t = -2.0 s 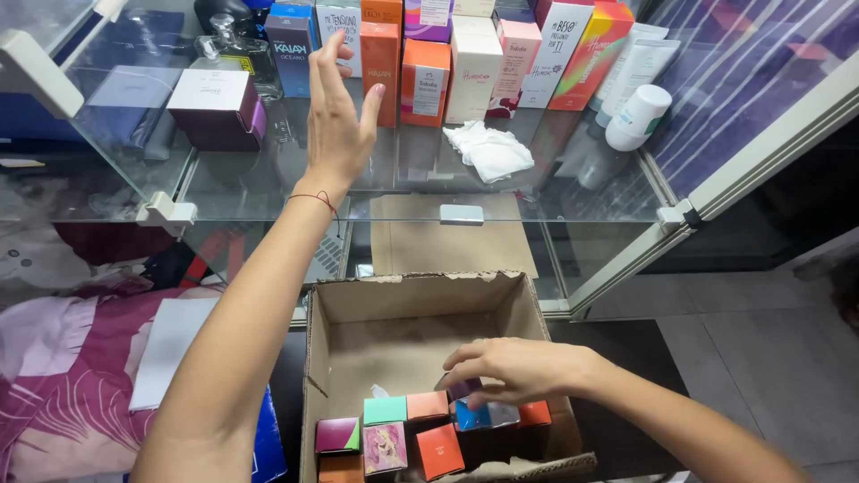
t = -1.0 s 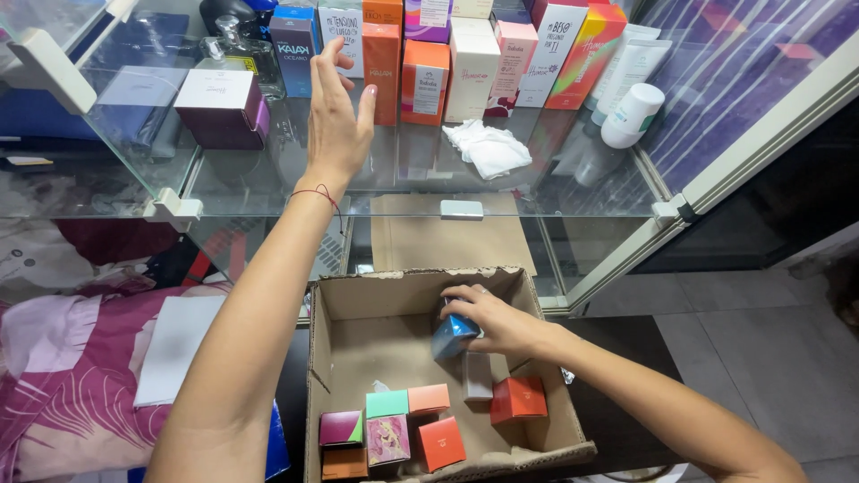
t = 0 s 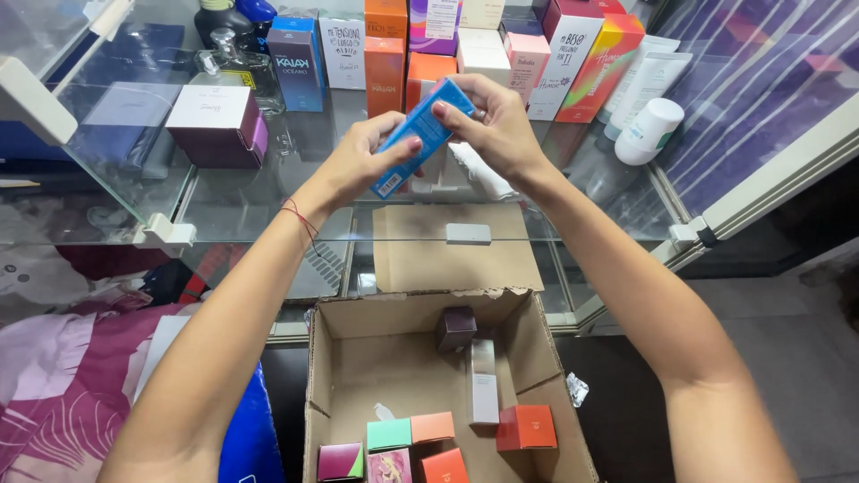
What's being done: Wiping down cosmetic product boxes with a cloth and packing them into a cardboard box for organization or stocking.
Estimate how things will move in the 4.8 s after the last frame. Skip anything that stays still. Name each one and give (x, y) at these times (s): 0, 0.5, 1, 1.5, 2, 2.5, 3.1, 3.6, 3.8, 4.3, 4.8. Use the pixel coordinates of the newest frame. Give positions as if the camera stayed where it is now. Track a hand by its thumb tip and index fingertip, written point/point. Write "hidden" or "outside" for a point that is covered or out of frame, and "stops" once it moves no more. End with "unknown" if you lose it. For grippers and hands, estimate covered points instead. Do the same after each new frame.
blue and white carton: (420, 138) (405, 124) (390, 97) (391, 120) (392, 117) (374, 91) (395, 127) (386, 115) (382, 92) (384, 102) (377, 89)
white cloth: (483, 174) (479, 163) (375, 143) (397, 95) (395, 88) (368, 147) (430, 53) (425, 72) (373, 106) (384, 93) (382, 105)
left hand: (431, 143)/(429, 139) (393, 108)/(420, 113) (369, 97)/(407, 118) (355, 90)/(412, 115) (379, 103)/(396, 142) (347, 85)/(394, 103) (406, 143)/(393, 126) (394, 116)/(406, 117) (369, 99)/(399, 103) (361, 92)/(407, 118) (371, 88)/(405, 84)
right hand: (431, 110)/(437, 79) (501, 176)/(472, 150) (392, 169)/(360, 157) (419, 131)/(390, 106) (414, 119)/(387, 96) (387, 176)/(353, 167) (453, 88)/(439, 45) (446, 94)/(433, 67) (400, 140)/(378, 112) (403, 129)/(383, 99) (408, 141)/(392, 89)

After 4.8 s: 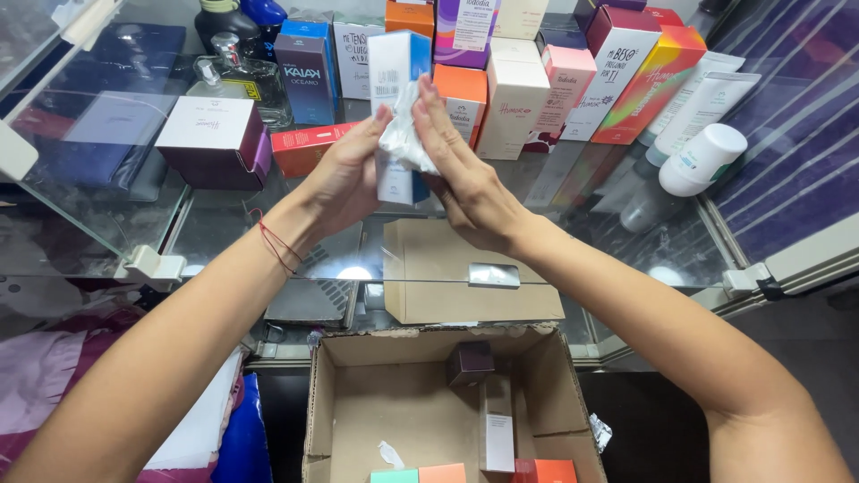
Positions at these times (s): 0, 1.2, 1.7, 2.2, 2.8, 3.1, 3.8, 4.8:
blue and white carton: (400, 117) (329, 63) (412, 70) (416, 40) stops
white cloth: (405, 137) (434, 155) (468, 158) (468, 158) (471, 158) (470, 156) (471, 156) (470, 202)
orange Kaiak carton: (317, 148) (317, 148) (317, 148) (317, 148) (355, 143) (395, 140) (415, 112) (413, 98)
left hand: (391, 109)/(430, 102) (329, 53)/(327, 35) (413, 93)/(397, 48) (402, 112)/(355, 48) (323, 151)/(322, 74) (388, 142)/(380, 69) (416, 110)/(420, 68) (473, 205)/(436, 143)
right hand: (430, 167)/(416, 111) (410, 204)/(391, 202) (418, 205)/(437, 217) (420, 200)/(441, 215) (420, 203)/(441, 215) (424, 200)/(444, 214) (425, 199)/(445, 214) (510, 230)/(504, 223)

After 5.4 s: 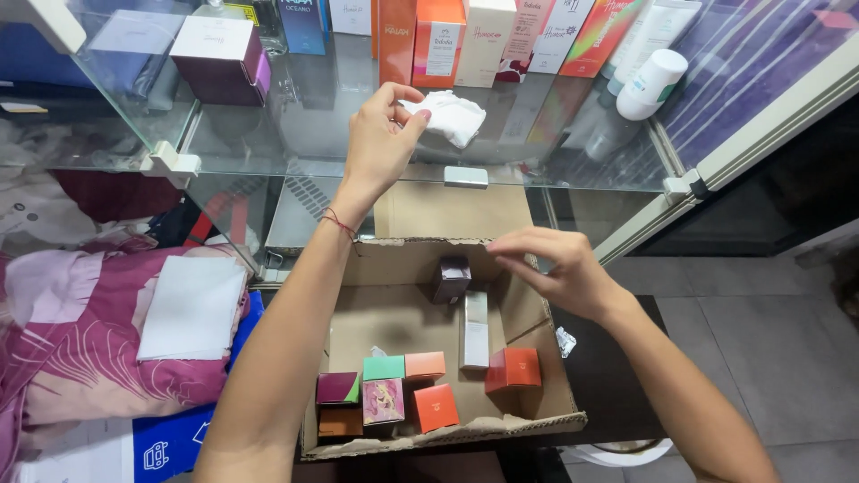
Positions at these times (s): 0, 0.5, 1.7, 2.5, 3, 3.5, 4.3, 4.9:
white cloth: (450, 117) (450, 117) (450, 117) (450, 117) (450, 117) (450, 117) (501, 109) (408, 45)
tall dark purple carton: (451, 280) (446, 280) (396, 64) (416, 80) (413, 91) (413, 93) (423, 84) (410, 114)
left hand: (423, 113)/(421, 106) (421, 115)/(422, 100) (406, 85)/(401, 23) (424, 111)/(427, 49) (420, 117)/(420, 61) (419, 119)/(421, 65) (430, 79)/(440, 43) (422, 80)/(408, 100)
right hand: (501, 264)/(492, 253) (466, 294)/(447, 261) (438, 125)/(430, 78) (425, 91)/(428, 43) (430, 86)/(427, 54) (433, 91)/(431, 41) (516, 122)/(492, 101) (411, 83)/(410, 32)

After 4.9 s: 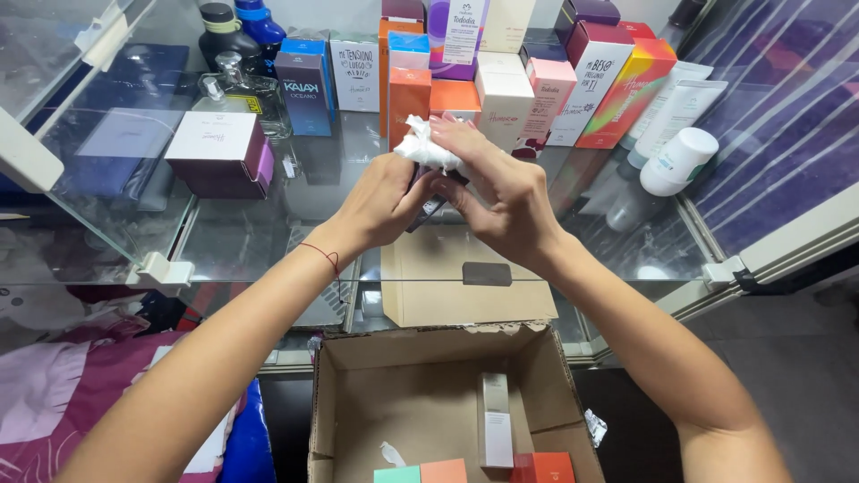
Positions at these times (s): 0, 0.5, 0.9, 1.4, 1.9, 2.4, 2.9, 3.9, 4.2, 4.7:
white cloth: (427, 145) (426, 118) (425, 163) (408, 200) (392, 178) (418, 134) (395, 185) (462, 94) (429, 105) (430, 220)
tall dark purple carton: (424, 201) (413, 180) (412, 129) (383, 134) (409, 131) (404, 183) (393, 131) (411, 164) (408, 152) (423, 164)
left hand: (438, 168)/(422, 184) (394, 137)/(425, 131) (372, 130)/(429, 124) (346, 125)/(370, 103) (387, 117)/(438, 153) (387, 115)/(439, 168) (367, 93)/(427, 127) (435, 162)/(416, 105) (431, 178)/(391, 134) (453, 193)/(403, 132)
right hand: (430, 185)/(430, 135) (446, 147)/(410, 128) (408, 202)/(389, 196) (403, 233)/(379, 232) (397, 226)/(370, 206) (428, 181)/(409, 140) (413, 220)/(382, 206) (488, 128)/(483, 80) (449, 185)/(427, 170) (418, 188)/(415, 183)

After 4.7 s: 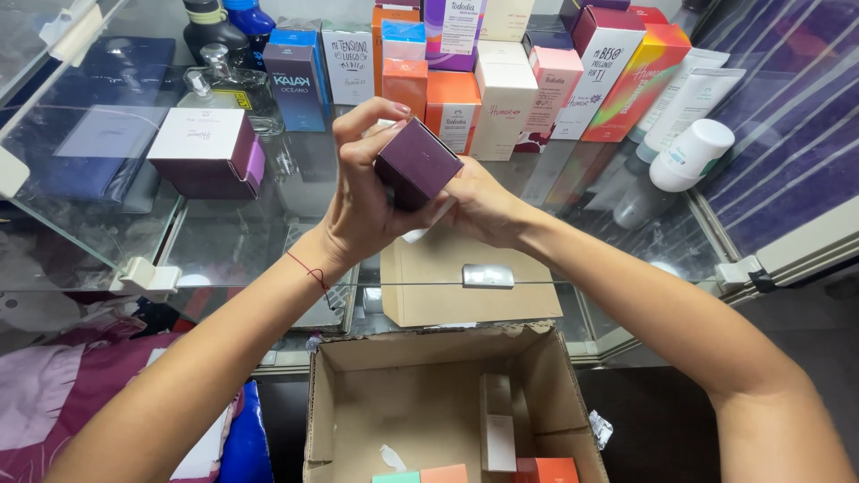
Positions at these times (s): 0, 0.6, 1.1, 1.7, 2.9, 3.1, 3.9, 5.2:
white cloth: (427, 221) (449, 148) (440, 150) (436, 155) (423, 166) (426, 161) (482, 206) (484, 235)
tall dark purple carton: (417, 165) (362, 121) (329, 108) (316, 96) (353, 65) (352, 64) (352, 58) (351, 73)
left hand: (450, 195)/(395, 131) (406, 127)/(336, 79) (369, 111)/(301, 67) (362, 128)/(294, 95) (348, 120)/(353, 115) (350, 121)/(363, 110) (351, 115)/(365, 99) (387, 164)/(392, 150)
right hand: (415, 188)/(411, 182) (456, 139)/(482, 168) (453, 146)/(489, 174) (448, 155)/(482, 182) (432, 166)/(469, 188) (436, 163)/(473, 184) (486, 179)/(499, 157) (508, 380)/(491, 385)

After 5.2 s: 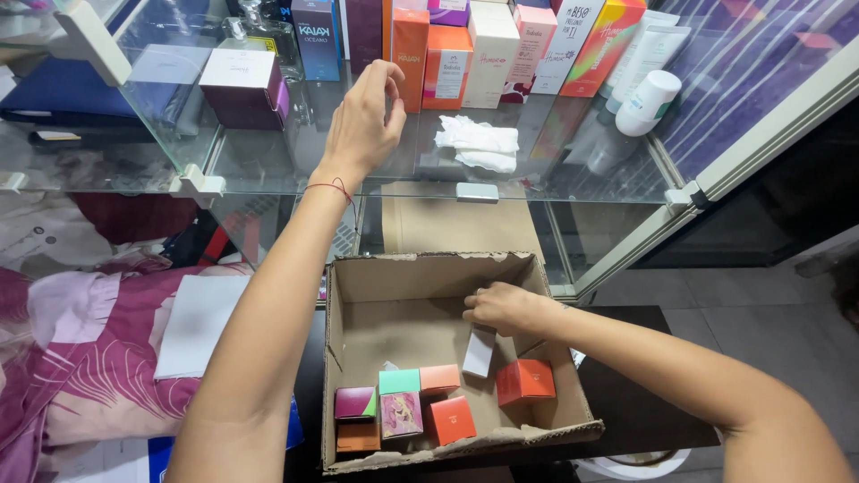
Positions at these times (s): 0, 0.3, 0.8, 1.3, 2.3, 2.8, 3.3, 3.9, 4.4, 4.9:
white cloth: (478, 144) (478, 144) (478, 144) (478, 144) (388, 114) (414, 44) (439, 53) (383, 115) (402, 75) (409, 78)
gold and white carton: (479, 346) (464, 300) (412, 126) (402, 107) (400, 78) (403, 103) (408, 103) (396, 70) (405, 85) (390, 78)
left hand: (393, 101)/(399, 87) (421, 114)/(411, 124) (405, 70)/(431, 142) (419, 90)/(421, 103) (366, 45)/(422, 59) (409, 76)/(429, 74) (427, 97)/(429, 92) (368, 40)/(426, 62) (383, 47)/(436, 80) (383, 40)/(426, 46)
right hand: (495, 315)/(480, 320) (492, 316)/(470, 284) (424, 106)/(428, 67) (458, 173)/(446, 133) (412, 138)/(374, 133) (442, 76)/(419, 48) (432, 82)/(434, 55) (400, 150)/(366, 140) (425, 101)/(392, 84) (433, 98)/(418, 80)

